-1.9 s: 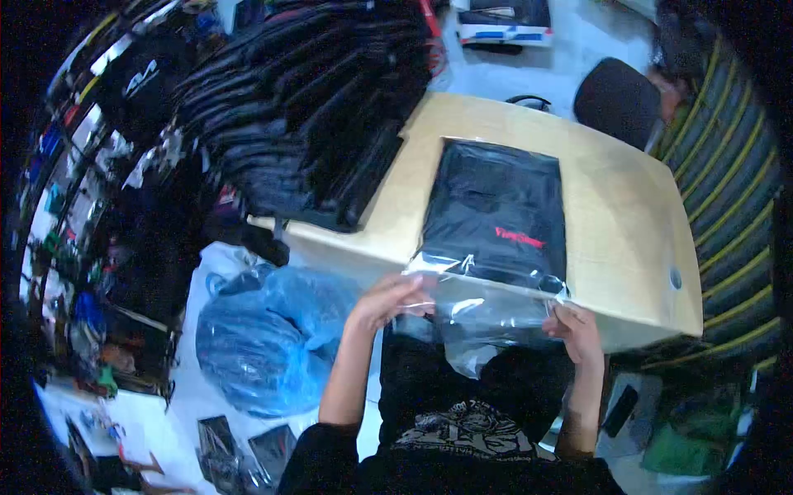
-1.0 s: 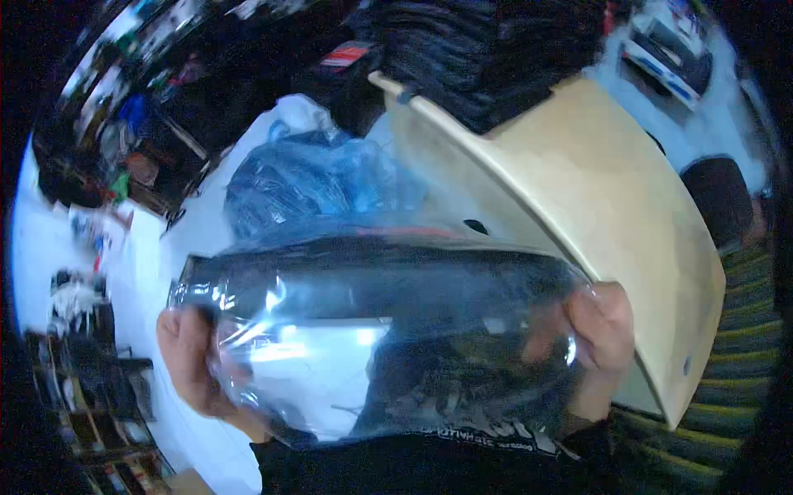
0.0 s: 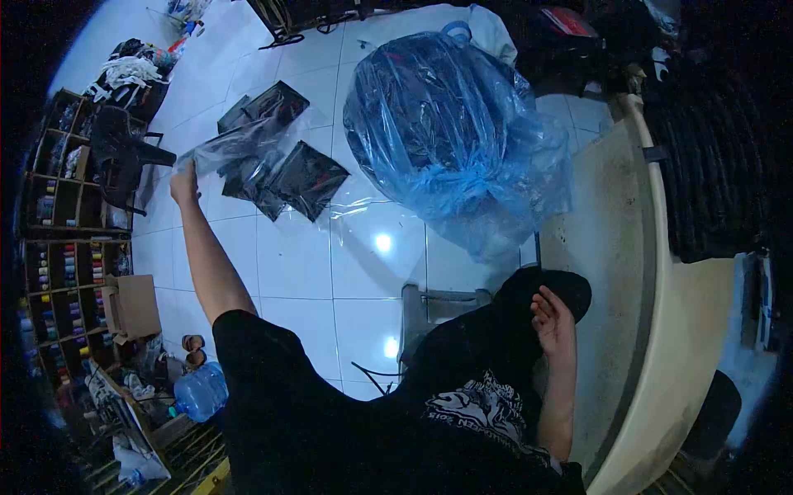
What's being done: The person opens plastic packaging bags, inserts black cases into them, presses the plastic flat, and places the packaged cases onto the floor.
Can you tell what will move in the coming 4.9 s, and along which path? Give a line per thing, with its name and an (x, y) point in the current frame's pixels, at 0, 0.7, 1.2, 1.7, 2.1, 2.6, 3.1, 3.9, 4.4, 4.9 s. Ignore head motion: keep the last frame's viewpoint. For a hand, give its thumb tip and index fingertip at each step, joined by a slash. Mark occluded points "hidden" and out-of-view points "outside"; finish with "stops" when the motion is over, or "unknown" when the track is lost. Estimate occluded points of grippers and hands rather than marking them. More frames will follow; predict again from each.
black case packaged in clear plastic: (238, 144) (440, 275) stops
clear plastic packaging bag: hidden hidden hidden (649, 480) (680, 480) (661, 442) (661, 449) (661, 452) (646, 456) (623, 479)
left hand: (193, 158)/(197, 174) (402, 240)/(400, 235) (625, 449)/(627, 449) (616, 484)/(634, 472) (628, 492)/(656, 491) (629, 447)/(637, 455) (629, 444)/(634, 438) (666, 451)/(667, 448) (586, 494)/outside outside
right hand: (554, 295)/(543, 288) (567, 346)/(557, 337) (623, 492)/outside outside/(624, 494) outside (624, 479)/(621, 475) (613, 468)/(627, 471) (598, 479)/(608, 479) (652, 455)/(653, 440) (687, 446)/(685, 433)

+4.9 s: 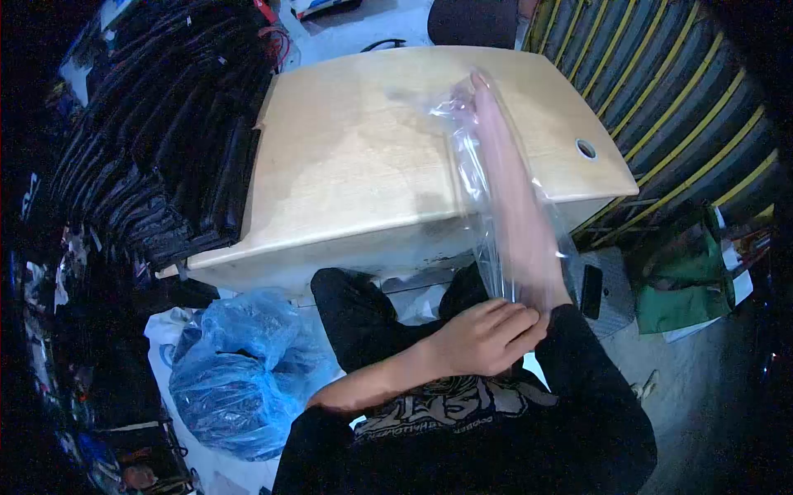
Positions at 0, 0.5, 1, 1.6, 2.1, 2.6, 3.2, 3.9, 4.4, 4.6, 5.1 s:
clear plastic packaging bag: (502, 192) (509, 162) (491, 158) (438, 155) (439, 160) (439, 167) (430, 167) (420, 131) (396, 135) (369, 138) (292, 142)
black case with red ViewSonic logo: hidden hidden hidden hidden hidden hidden hidden hidden hidden (92, 85) (69, 131)
left hand: (533, 338)/(541, 322) (511, 337)/(527, 317) (426, 254)/(412, 218) (447, 242)/(442, 205) (389, 53)/(360, 50) (364, 54)/(348, 50) (371, 59)/(343, 78) (418, 133)/(387, 122) (391, 219)/(386, 188) (394, 245)/(390, 214) (241, 263)/(244, 237)
right hand: (468, 70)/(458, 78) (533, 34)/(505, 27) (530, 38)/(507, 25) (495, 48)/(465, 38) (474, 32)/(459, 31) (453, 61)/(496, 50) (448, 135)/(491, 114) (402, 53)/(427, 50) (431, 220)/(417, 190) (362, 204)/(352, 189) (80, 157)/(83, 111)

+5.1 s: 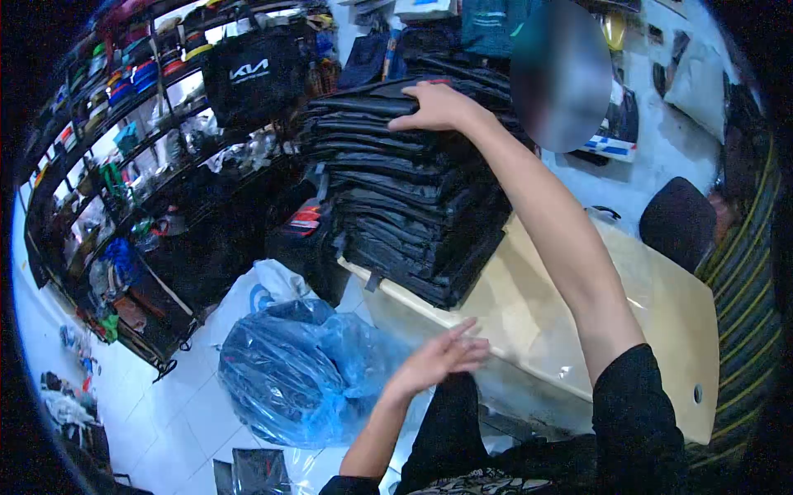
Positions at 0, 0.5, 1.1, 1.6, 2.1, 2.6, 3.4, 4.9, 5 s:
clear plastic packaging bag: (595, 309) (595, 309) (595, 309) (595, 309) (595, 309) (595, 309) (602, 331) (622, 318) (613, 316)
black case with red ViewSonic logo: (390, 92) (386, 104) (403, 295) (475, 303) (573, 287) (598, 293) (711, 412) (601, 394) (596, 389)
left hand: (471, 342)/(475, 321) (323, 173)/(340, 174) (315, 313)/(293, 264) (404, 315)/(388, 301) (562, 308)/(527, 279) (588, 302)/(582, 265) (549, 380)/(558, 370) (611, 373)/(617, 366) (602, 368)/(605, 363)
right hand: (390, 126)/(406, 88) (398, 138)/(411, 135) (480, 292)/(497, 202) (534, 288)/(556, 257) (583, 285)/(654, 245) (562, 338)/(642, 235) (726, 405)/(729, 372) (608, 358)/(652, 324) (613, 341)/(646, 314)

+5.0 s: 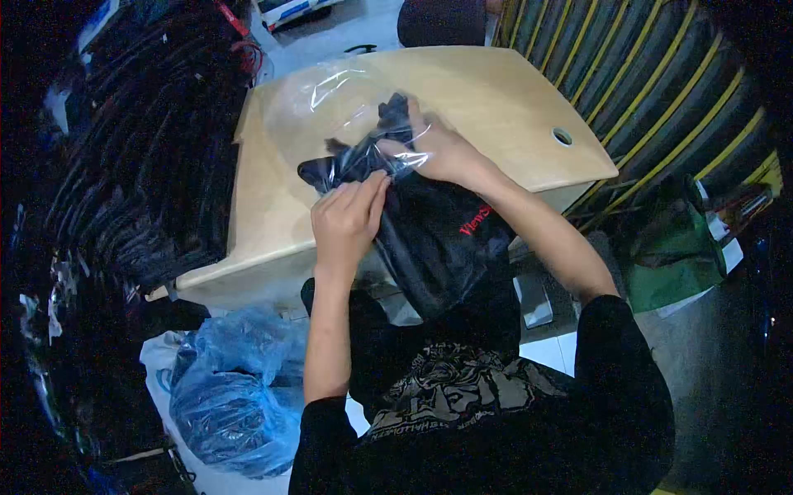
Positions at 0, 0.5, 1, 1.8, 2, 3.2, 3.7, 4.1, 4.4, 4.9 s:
clear plastic packaging bag: (357, 126) (375, 135) (400, 137) (435, 192) (423, 182) (420, 201) (420, 202) (422, 209) (421, 204) (410, 219)
black case with red ViewSonic logo: (415, 204) (412, 203) (429, 204) (411, 149) (398, 143) (402, 151) (403, 155) (408, 166) (407, 167) (402, 185)
left hand: (385, 184)/(381, 177) (383, 221)/(383, 208) (392, 210)/(391, 203) (467, 308)/(478, 295) (451, 298)/(455, 278) (366, 99)/(346, 86) (374, 140)/(357, 120) (347, 147)/(321, 134) (369, 237)/(353, 235) (367, 280)/(371, 281)
right hand: (389, 147)/(413, 98) (418, 190)/(403, 162) (504, 277)/(494, 259) (455, 169)/(442, 167) (436, 177)/(425, 178) (413, 94)/(413, 77) (423, 124)/(420, 108) (445, 111)/(462, 118) (498, 178)/(506, 185) (495, 238)/(494, 252)

